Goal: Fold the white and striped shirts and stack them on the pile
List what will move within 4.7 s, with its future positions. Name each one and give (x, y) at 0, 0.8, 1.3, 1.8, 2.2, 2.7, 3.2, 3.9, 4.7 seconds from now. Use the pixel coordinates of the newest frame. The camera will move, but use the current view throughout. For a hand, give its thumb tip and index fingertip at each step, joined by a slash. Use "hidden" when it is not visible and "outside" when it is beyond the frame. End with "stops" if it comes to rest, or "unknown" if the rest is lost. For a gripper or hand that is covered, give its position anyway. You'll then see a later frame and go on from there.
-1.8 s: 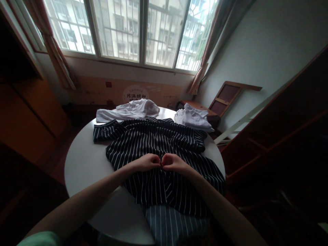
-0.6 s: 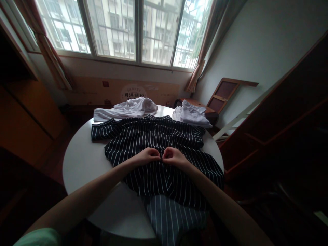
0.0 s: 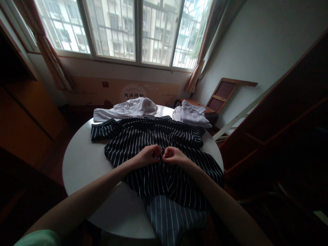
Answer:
left hand: (159, 161)/(161, 156) (162, 159)/(161, 161) (160, 158)/(161, 158) (161, 157)/(160, 158) (160, 158)/(161, 159) (160, 158)/(161, 159) (159, 159)/(161, 160) (159, 155)/(159, 155) (112, 131)/(108, 131)
right hand: (162, 161)/(166, 155) (162, 161)/(166, 155) (163, 159)/(166, 153) (163, 157)/(165, 153) (163, 156)/(164, 153) (163, 156)/(165, 153) (164, 156)/(165, 153) (163, 155)/(165, 153) (168, 146)/(169, 148)

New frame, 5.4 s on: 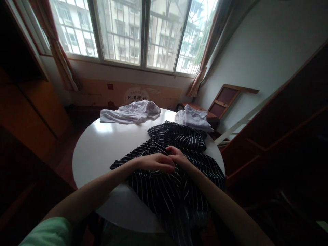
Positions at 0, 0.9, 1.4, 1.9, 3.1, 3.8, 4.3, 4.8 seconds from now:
black shirt with white stripes: (174, 172) (171, 178) (184, 168) (182, 169) (176, 172) (176, 173) stops
left hand: (170, 168)/(173, 170) (156, 146)/(159, 145) (150, 174)/(150, 173) (147, 159)/(154, 153) (132, 149)/(133, 153) (149, 151)/(153, 152) (144, 157)/(148, 150) (127, 173)/(137, 167)

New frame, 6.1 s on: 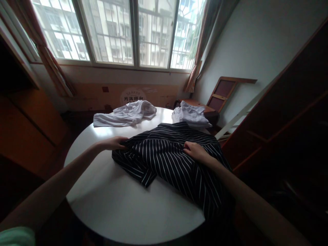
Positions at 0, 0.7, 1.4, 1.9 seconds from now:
black shirt with white stripes: (174, 159) (173, 157) (167, 158) (151, 176)
left hand: (128, 147)/(132, 144) (111, 163)/(115, 166) (125, 153)/(128, 154) (92, 140)/(89, 141)
right hand: (184, 149)/(185, 149) (183, 146)/(184, 147) (182, 143)/(185, 146) (187, 146)/(191, 153)

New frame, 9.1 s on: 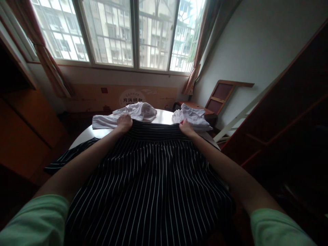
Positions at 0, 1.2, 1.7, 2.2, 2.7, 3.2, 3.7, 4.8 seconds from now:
left hand: (134, 124)/(131, 121) (98, 140)/(98, 138) (101, 130)/(97, 123) (127, 137)/(129, 136) (122, 136)/(124, 132) (129, 135)/(124, 130) (134, 130)/(132, 128) (153, 137)/(153, 132)
right hand: (174, 128)/(177, 125) (212, 146)/(211, 145) (203, 130)/(207, 124) (160, 140)/(161, 135) (162, 138)/(165, 134) (171, 136)/(176, 133) (163, 139)/(163, 137) (154, 137)/(155, 132)

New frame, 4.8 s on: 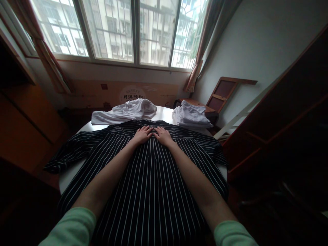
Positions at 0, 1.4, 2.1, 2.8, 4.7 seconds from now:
left hand: (152, 134)/(152, 128) (161, 167)/(167, 153) (175, 217)/(187, 205) (116, 131)/(115, 128) unknown
right hand: (154, 134)/(154, 128) (159, 134)/(155, 129) (146, 133)/(155, 128) (149, 134)/(155, 128) (150, 134)/(155, 128)

